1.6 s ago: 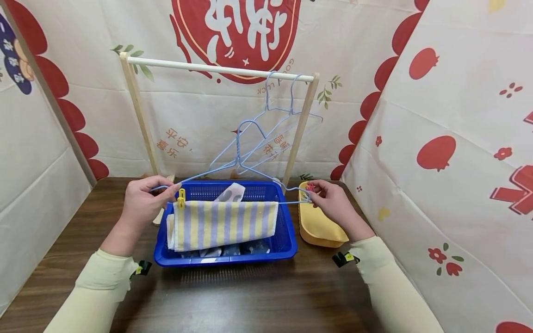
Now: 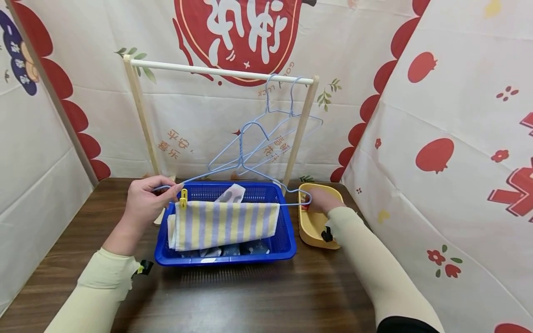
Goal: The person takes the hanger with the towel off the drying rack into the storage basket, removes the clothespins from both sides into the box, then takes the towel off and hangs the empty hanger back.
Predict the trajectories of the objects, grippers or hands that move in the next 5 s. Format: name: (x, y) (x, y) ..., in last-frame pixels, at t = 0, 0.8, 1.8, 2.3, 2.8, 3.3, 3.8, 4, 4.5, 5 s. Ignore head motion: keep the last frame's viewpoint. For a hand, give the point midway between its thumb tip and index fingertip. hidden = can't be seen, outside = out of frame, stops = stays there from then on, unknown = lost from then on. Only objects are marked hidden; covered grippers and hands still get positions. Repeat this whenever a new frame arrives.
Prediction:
yellow and purple striped towel: (226, 224) (225, 223) (222, 222) (215, 229) (210, 232) stops
yellow clothespin: (183, 197) (183, 196) (181, 196) (185, 196) (184, 195) (184, 195) (187, 196) (188, 200) (188, 194) (200, 189)
right hand: (316, 207) (317, 206) (259, 183) (207, 191) (192, 198) (190, 198) (192, 197) (194, 196) (197, 192) (203, 191)

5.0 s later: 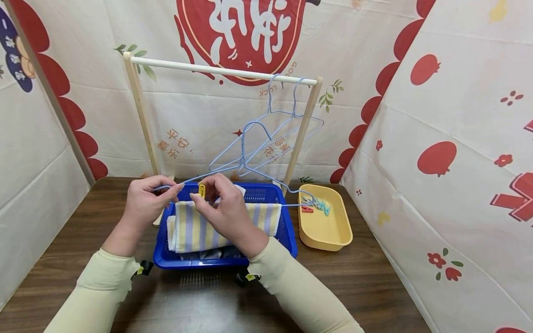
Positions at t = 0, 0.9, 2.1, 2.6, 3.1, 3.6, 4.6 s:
blue wire hanger: (243, 166) (241, 164) (234, 160) stops
yellow and purple striped towel: (212, 234) (218, 228) (222, 221) stops
yellow clothespin: (202, 191) (230, 204) (302, 212) (311, 201) hidden hidden hidden
right hand: (205, 193) (225, 203) (301, 211) (317, 204) (329, 212) (330, 214) (329, 216)

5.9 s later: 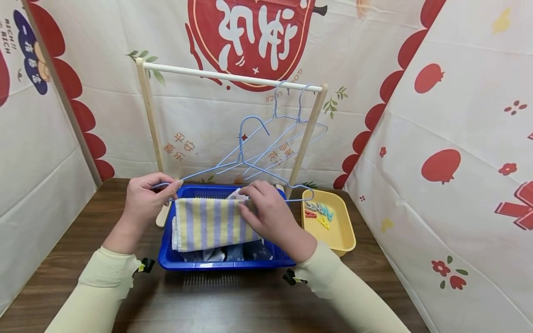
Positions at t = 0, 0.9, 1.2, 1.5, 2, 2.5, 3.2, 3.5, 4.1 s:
yellow and purple striped towel: (223, 223) (225, 222) (226, 218) (226, 215) (227, 211) (227, 207) (227, 201) (229, 198) (234, 201)
right hand: (248, 200) (236, 202) (239, 197) (240, 194) (243, 190) (242, 187) (245, 179) (249, 172) (258, 160)

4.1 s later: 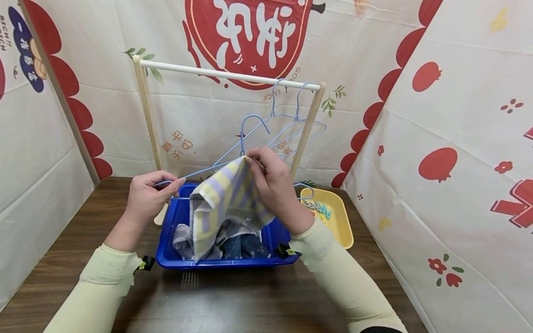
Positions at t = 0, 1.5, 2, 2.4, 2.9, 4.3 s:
yellow and purple striped towel: (232, 199) (252, 183) (257, 177) (261, 199) (255, 214) (239, 214)
right hand: (255, 159) (295, 138) (308, 137) (306, 160) (288, 175) (255, 225)

